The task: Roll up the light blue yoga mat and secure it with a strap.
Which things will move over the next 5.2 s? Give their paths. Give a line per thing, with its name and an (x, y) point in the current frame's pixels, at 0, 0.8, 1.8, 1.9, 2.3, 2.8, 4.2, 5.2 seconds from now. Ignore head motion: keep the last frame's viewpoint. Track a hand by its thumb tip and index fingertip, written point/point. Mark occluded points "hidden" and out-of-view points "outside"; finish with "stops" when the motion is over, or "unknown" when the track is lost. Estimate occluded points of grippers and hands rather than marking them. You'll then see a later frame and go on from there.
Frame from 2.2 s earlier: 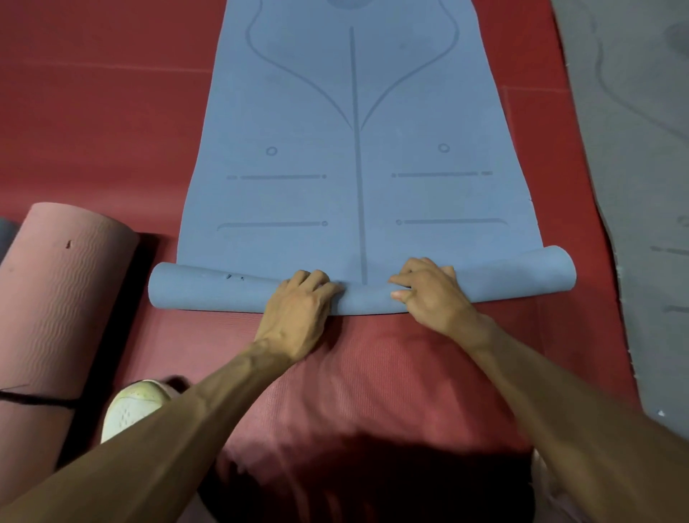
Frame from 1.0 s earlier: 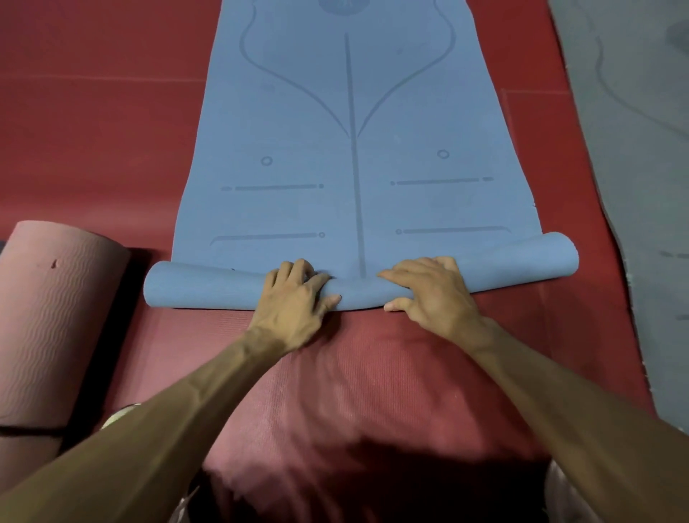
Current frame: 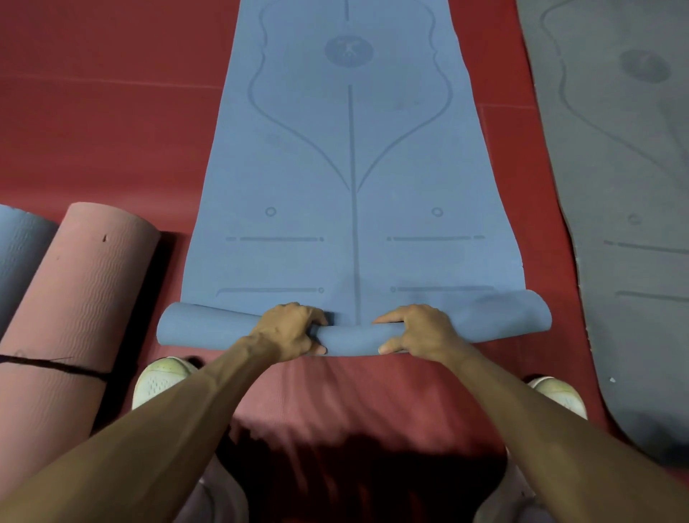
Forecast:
light blue yoga mat: (353, 196) (353, 191) (352, 181) (351, 178) (352, 177) (356, 179) (357, 178) (357, 168)
left hand: (325, 347)/(326, 323) (322, 305)/(324, 300) (325, 301)/(338, 284) (325, 296)/(338, 284) (328, 283)/(324, 268) (333, 314)/(327, 274) (328, 266)/(327, 273) (337, 241)/(337, 222)
right hand: (377, 347)/(373, 317) (379, 335)/(374, 305) (379, 310)/(379, 284) (377, 318)/(375, 283) (375, 315)/(367, 272) (380, 312)/(371, 276) (363, 324)/(375, 264) (378, 295)/(386, 239)

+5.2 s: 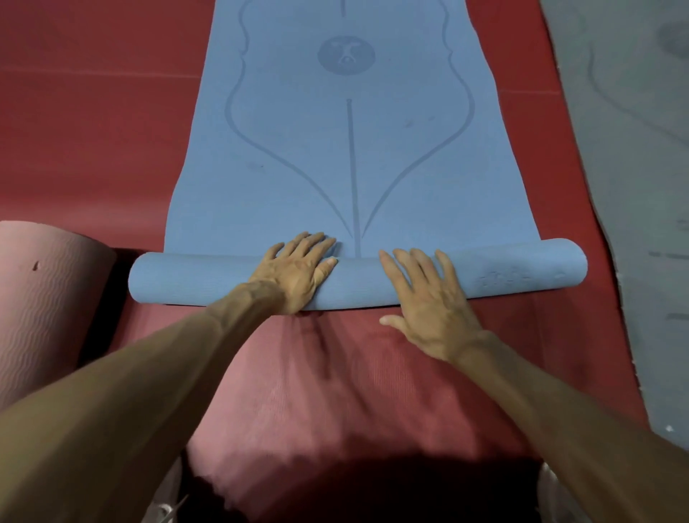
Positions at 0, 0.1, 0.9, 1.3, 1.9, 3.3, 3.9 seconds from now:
light blue yoga mat: (352, 170) (352, 169) (352, 167) (359, 206) (359, 194) (375, 207) (378, 195)
left hand: (329, 259)/(330, 235) (329, 254)/(329, 230) (333, 288)/(327, 264) (349, 364)/(343, 334) (344, 307)/(346, 295) (340, 370)/(325, 331) (341, 308)/(326, 281)
right hand: (380, 324)/(388, 257) (374, 318)/(389, 251) (392, 318)/(388, 269) (396, 396)/(387, 331) (380, 381)/(393, 311) (398, 406)/(397, 332) (397, 393)/(410, 315)

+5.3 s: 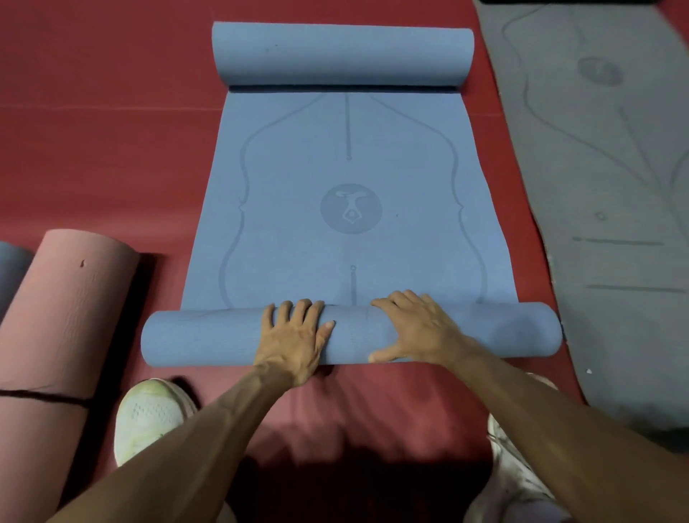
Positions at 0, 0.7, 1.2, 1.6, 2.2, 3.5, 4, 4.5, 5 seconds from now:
light blue yoga mat: (351, 207) (351, 196) (352, 192) (357, 222) (356, 212) (361, 228) (359, 218) (358, 206) (361, 204)
left hand: (328, 325)/(317, 305) (332, 263)/(320, 272) (323, 278)/(317, 280) (334, 332)/(317, 317) (333, 283)/(333, 282) (340, 312)/(325, 303) (342, 283)/(329, 269) (329, 244)/(325, 253) (338, 257)/(329, 249)
right hand: (368, 356)/(372, 302) (379, 354)/(376, 276) (376, 323)/(364, 269) (384, 369)/(368, 318) (384, 320)/(394, 291) (391, 348)/(386, 289) (394, 359)/(398, 288) (391, 336)/(390, 265) (394, 304)/(384, 256)

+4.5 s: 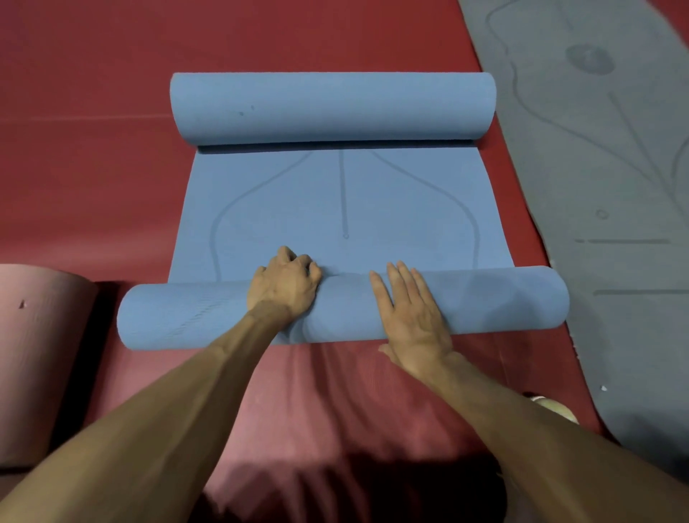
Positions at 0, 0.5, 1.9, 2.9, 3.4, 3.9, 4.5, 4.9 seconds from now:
light blue yoga mat: (342, 218) (345, 216) (350, 235) (348, 285) (348, 272) (347, 258) (350, 301) (347, 308)
left hand: (312, 262)/(309, 271) (321, 279)/(312, 267) (317, 260)/(308, 271) (315, 349)/(304, 312) (322, 310)/(306, 292) (314, 264)/(305, 280) (308, 330)/(285, 320) (319, 333)/(294, 313)
right hand: (386, 360)/(380, 281) (388, 326)/(374, 272) (381, 350)/(388, 272) (384, 388)/(372, 320) (378, 318)/(372, 289) (380, 361)/(363, 273) (379, 369)/(351, 292) (353, 302)/(355, 272)

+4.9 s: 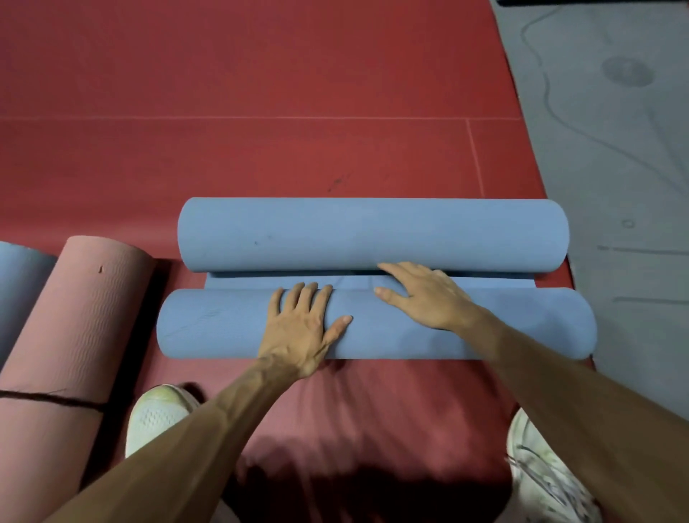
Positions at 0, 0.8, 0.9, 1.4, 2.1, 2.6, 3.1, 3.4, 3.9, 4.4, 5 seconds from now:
light blue yoga mat: (371, 293) (375, 257) (374, 256) (370, 246) (379, 317) (376, 313) (376, 285) (373, 274) (377, 273) (381, 303) (379, 277)
left hand: (347, 310)/(323, 296) (337, 230)/(329, 211) (336, 222)/(328, 202) (323, 219)/(326, 198) (333, 306)/(326, 280) (335, 294)/(328, 268) (334, 241)/(326, 220) (334, 224)/(325, 198) (334, 257)/(326, 233) (337, 305)/(326, 287) (339, 246)/(331, 229)
right hand: (377, 287)/(380, 262) (391, 240)/(399, 229) (393, 246)/(399, 238) (394, 316)/(391, 245) (398, 379)/(388, 305) (378, 300)/(389, 270) (398, 253)/(400, 250) (371, 317)/(388, 262) (381, 320)/(375, 255) (384, 349)/(380, 277) (403, 356)/(403, 270)

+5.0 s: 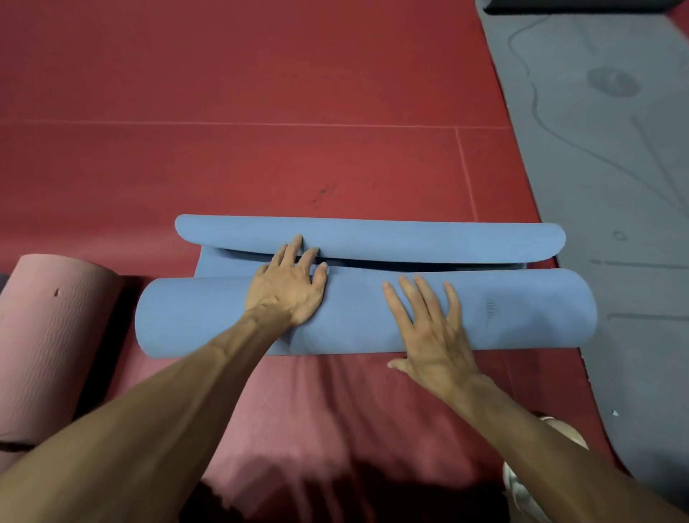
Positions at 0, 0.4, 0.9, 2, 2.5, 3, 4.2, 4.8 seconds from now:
light blue yoga mat: (366, 297) (364, 285) (364, 288) (362, 301) (360, 288) (372, 324) (368, 339) (368, 343)
left hand: (322, 263)/(315, 244) (318, 241)/(315, 224) (320, 273)/(312, 247) (318, 258)/(308, 237) (308, 241)/(307, 242) (317, 312)/(299, 294) (376, 319)/(336, 310) (369, 393)/(369, 302)
right hand: (392, 381)/(391, 289) (395, 352)/(393, 271) (388, 333)/(381, 256) (376, 341)/(394, 275) (384, 332)/(385, 249) (390, 365)/(400, 298) (377, 345)/(406, 286) (398, 330)/(402, 306)

